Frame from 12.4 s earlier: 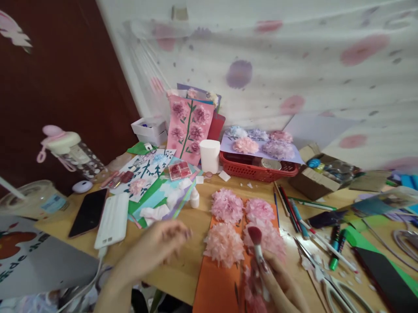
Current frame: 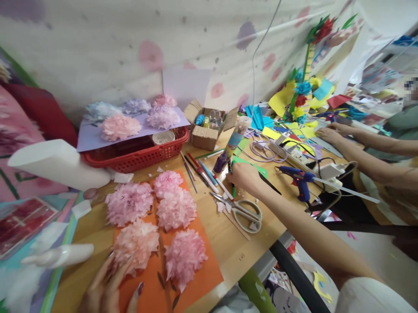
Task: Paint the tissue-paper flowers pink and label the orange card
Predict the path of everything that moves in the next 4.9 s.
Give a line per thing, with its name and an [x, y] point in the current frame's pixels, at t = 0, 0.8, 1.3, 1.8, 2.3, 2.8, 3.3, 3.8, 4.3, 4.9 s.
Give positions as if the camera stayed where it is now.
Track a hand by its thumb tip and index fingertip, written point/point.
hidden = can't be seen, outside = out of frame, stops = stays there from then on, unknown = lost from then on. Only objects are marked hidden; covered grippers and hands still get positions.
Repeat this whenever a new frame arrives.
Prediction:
black brush pen with green end: [231, 177] [235, 172] [251, 261] [280, 244] [267, 277] outside [172, 303] [173, 305] outside outside
teal pen cap: hidden hidden [206, 269] [95, 303] outside outside outside outside stops
left hand: [130, 279]/[128, 257] [133, 284]/[118, 262] [200, 289]/[198, 266] [92, 311]/outside outside/[135, 286] outside outside outside outside outside
right hand: [232, 174]/[234, 178] [235, 178]/[237, 182] [232, 245]/[218, 263] [247, 218]/[250, 234] [235, 242]/[234, 252] [227, 291]/[251, 307] [141, 310]/outside [146, 292]/outside [143, 289]/outside [142, 287]/outside

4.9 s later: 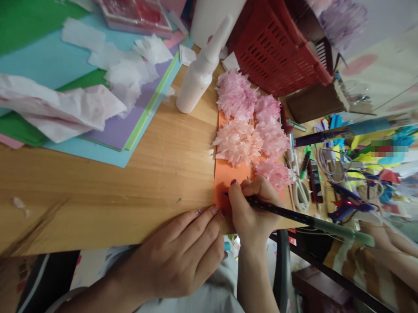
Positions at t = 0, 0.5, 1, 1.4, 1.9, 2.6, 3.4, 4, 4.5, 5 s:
black brush pen with green end: [294, 216] [293, 215] [296, 217] [297, 216] [293, 213] [292, 212] [297, 209] stops
right hand: [236, 180]/[248, 207] [233, 184]/[247, 208] [234, 185]/[251, 209] [236, 183]/[250, 207] [232, 187]/[248, 210] [232, 188]/[247, 210] [241, 181]/[254, 203] [238, 183]/[250, 205] stops

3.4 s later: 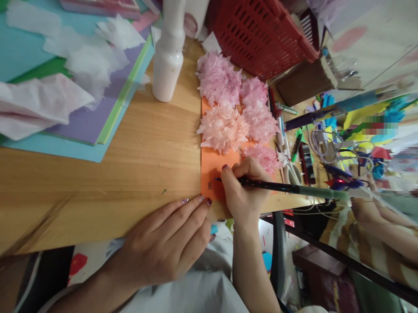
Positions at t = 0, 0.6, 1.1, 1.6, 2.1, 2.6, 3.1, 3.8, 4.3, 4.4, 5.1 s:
black brush pen with green end: [281, 188] [279, 186] [281, 188] [280, 186] [290, 186] [285, 195] [285, 196] [284, 193] [291, 191] [295, 191] [281, 191]
right hand: [228, 167]/[241, 187] [225, 169]/[237, 190] [227, 169]/[240, 189] [224, 170]/[239, 189] [228, 174]/[244, 191] [226, 173]/[241, 194] [226, 176]/[240, 196] [226, 173]/[240, 194] [231, 175]/[248, 194] [232, 173]/[249, 192] [227, 170]/[244, 191]

